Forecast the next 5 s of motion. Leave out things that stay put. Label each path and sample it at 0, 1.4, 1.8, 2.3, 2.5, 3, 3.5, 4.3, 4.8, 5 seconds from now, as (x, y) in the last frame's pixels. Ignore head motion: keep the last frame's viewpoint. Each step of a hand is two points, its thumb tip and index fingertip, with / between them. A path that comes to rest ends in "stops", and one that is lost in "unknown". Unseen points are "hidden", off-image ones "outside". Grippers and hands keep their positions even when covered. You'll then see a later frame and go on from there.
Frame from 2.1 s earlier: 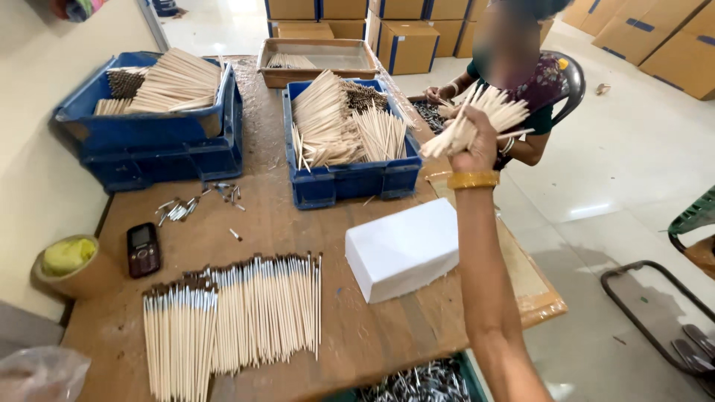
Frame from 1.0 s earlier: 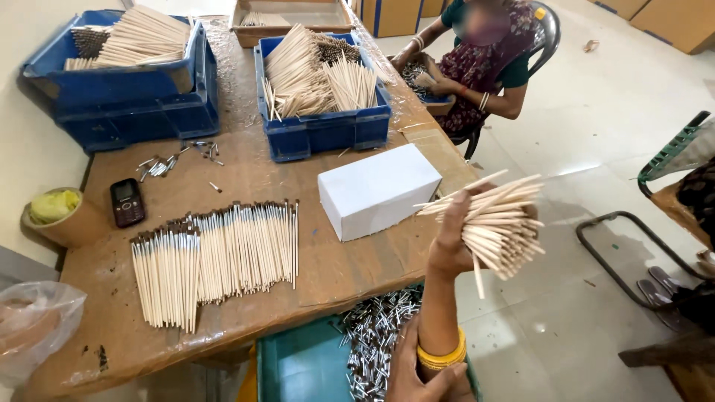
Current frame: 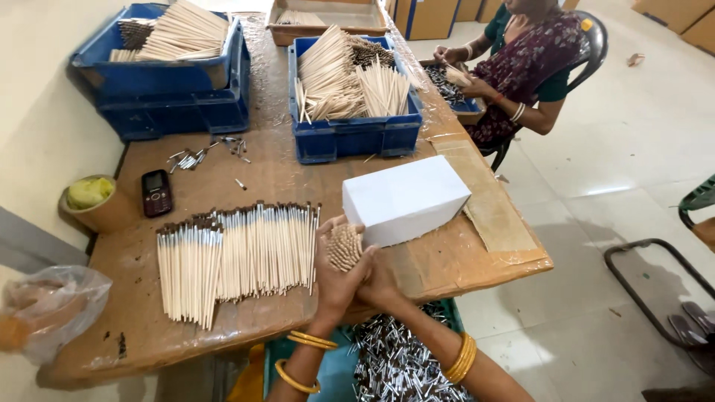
bundle of wooden brush handles: (345, 247) (362, 249) (361, 249) (332, 251) (364, 304) (466, 281) (446, 248) (448, 163) (415, 167) (413, 168)
white cardboard box: (406, 200) (406, 200) (406, 200) (406, 200) (406, 200) (406, 200) (401, 207) (275, 127) (234, 138) (235, 139)
left hand: (383, 262)/(347, 217) (394, 262)/(377, 220) (390, 261)/(375, 218) (354, 245)/(341, 220) (358, 276)/(364, 256) (407, 265)/(383, 227) (388, 236)/(357, 175) (254, 192)/(273, 168) (294, 197)/(232, 177) (295, 202)/(226, 179)
right hand: (345, 279)/(350, 250) (347, 275)/(345, 244) (343, 277)/(343, 252) (346, 285)/(349, 249) (365, 327)/(380, 290) (444, 289)/(448, 288) (425, 234)/(435, 240) (449, 138)/(460, 143) (399, 151)/(409, 156) (396, 152)/(407, 157)

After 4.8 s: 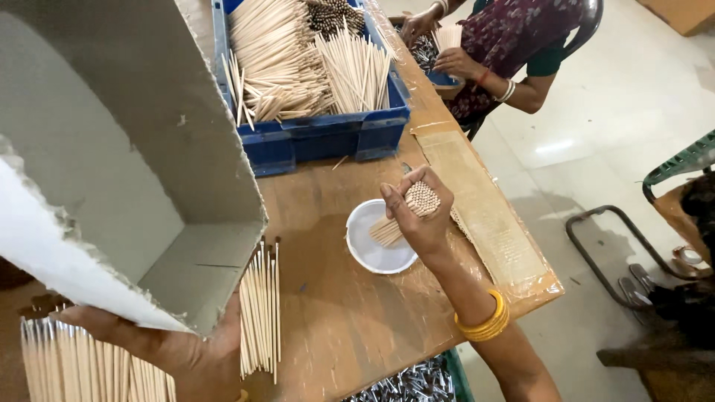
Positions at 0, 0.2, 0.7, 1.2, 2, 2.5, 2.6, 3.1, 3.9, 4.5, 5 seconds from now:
bundle of wooden brush handles: (409, 209) (406, 212) (404, 216) (401, 214) (512, 197) (494, 158) (501, 166) (565, 320) outside outside outside
white cardboard box: (123, 173) (125, 172) (139, 166) (148, 160) (355, 199) (389, 230) (387, 232) (377, 228) stops
left hand: (231, 272)/(81, 321) (234, 275)/(79, 308) (238, 278)/(95, 301) (250, 283)/(108, 301) (308, 262)/(272, 206) (366, 293)/(340, 216) (368, 293)/(337, 216) (400, 357)/(367, 298) outside outside outside
right hand: (385, 186)/(400, 192) (381, 188)/(397, 194) (376, 196)/(391, 201) (375, 194)/(390, 198) (537, 155)/(544, 166) (492, 128)/(502, 137) (492, 140)/(504, 148) (562, 293)/(574, 301) outside outside outside

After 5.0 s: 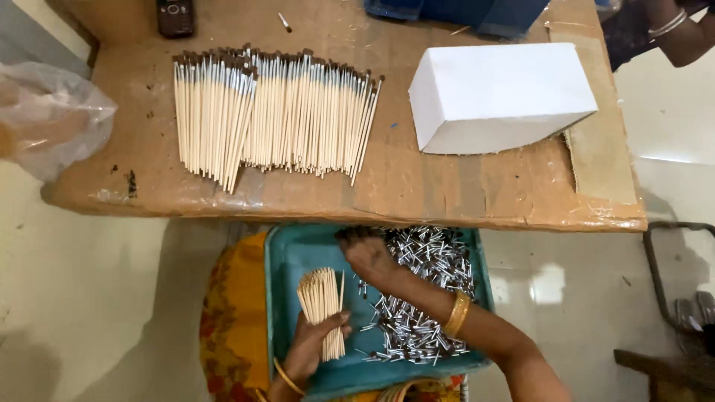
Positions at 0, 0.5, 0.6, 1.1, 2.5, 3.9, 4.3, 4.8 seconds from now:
bundle of wooden brush handles: (324, 309) (310, 297) (310, 297) (314, 298) (297, 329) (301, 308) (304, 309) (313, 315)
left hand: (344, 315)/(340, 307) (330, 307)/(326, 295) (330, 307)/(328, 295) (337, 308)/(339, 300) (311, 332)/(303, 308) (323, 316)/(318, 298) (326, 314)/(325, 306) (336, 322)/(337, 315)
right hand: (352, 254)/(346, 245) (361, 252)/(362, 244) (367, 254)/(368, 247) (379, 259)/(378, 258) (350, 278)/(346, 265) (356, 252)/(353, 255) (369, 265)/(367, 266) (374, 270)/(375, 273)

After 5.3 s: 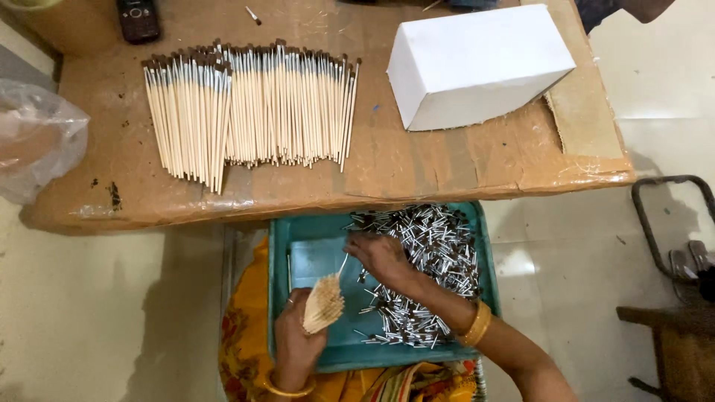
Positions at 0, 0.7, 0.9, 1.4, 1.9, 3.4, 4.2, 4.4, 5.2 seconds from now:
bundle of wooden brush handles: (323, 305) (311, 295) (315, 296) (327, 301) (306, 302) (301, 303) (313, 299) (314, 296) (305, 290)
left hand: (327, 315)/(327, 298) (333, 298)/(334, 289) (337, 299)/(340, 291) (329, 313)/(323, 293) (331, 307)/(327, 299) (327, 309)/(324, 301) (339, 304)/(340, 297) (338, 299)/(340, 293) (335, 289)/(329, 277)
right hand: (349, 252)/(352, 248) (360, 243)/(357, 247) (364, 247)/(360, 252) (346, 252)/(345, 251) (358, 232)/(355, 224) (345, 239)/(346, 237) (365, 253)/(366, 257) (359, 270)/(363, 267) (369, 273)/(367, 277)

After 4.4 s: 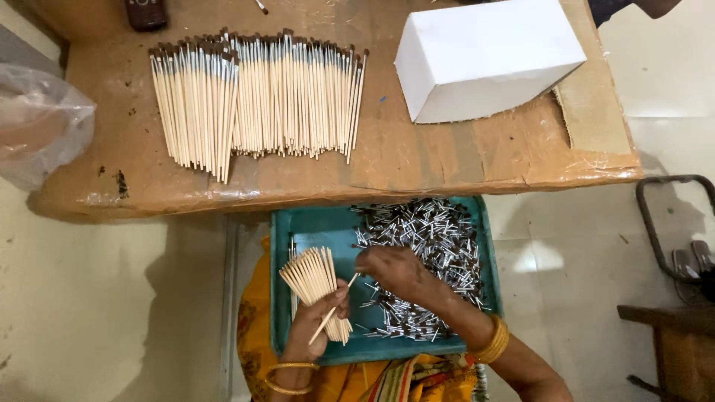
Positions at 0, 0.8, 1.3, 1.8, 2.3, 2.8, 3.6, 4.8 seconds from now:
bundle of wooden brush handles: (316, 288) (308, 282) (319, 290) (355, 314) (316, 297) (321, 288) (315, 297) (318, 292)
left hand: (340, 291)/(342, 286) (337, 281)/(332, 270) (349, 294)/(349, 288) (354, 313)/(346, 293) (334, 312)/(328, 300) (345, 297)/(344, 286) (344, 304)/(340, 297) (343, 296)/(341, 290)
right hand: (362, 263)/(365, 260) (372, 266)/(369, 270) (387, 237)/(385, 242) (368, 254)/(370, 259) (364, 224)/(359, 214) (376, 237)/(373, 240) (369, 260)/(368, 262) (370, 240)/(369, 243)

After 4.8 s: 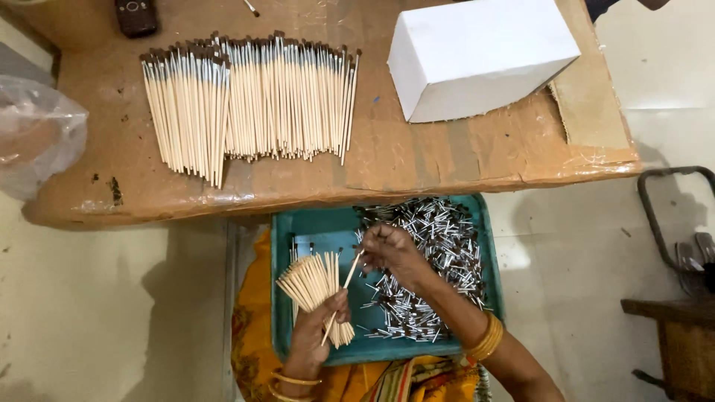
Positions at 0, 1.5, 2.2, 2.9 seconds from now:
bundle of wooden brush handles: (316, 293) (304, 295) (348, 314) (313, 295)
left hand: (341, 296)/(339, 291) (330, 298)/(325, 289) (342, 316)/(338, 296) (337, 298)/(337, 291)
right hand: (367, 240)/(366, 243) (364, 247)/(364, 247) (358, 262)/(360, 264) (366, 242)/(364, 244)

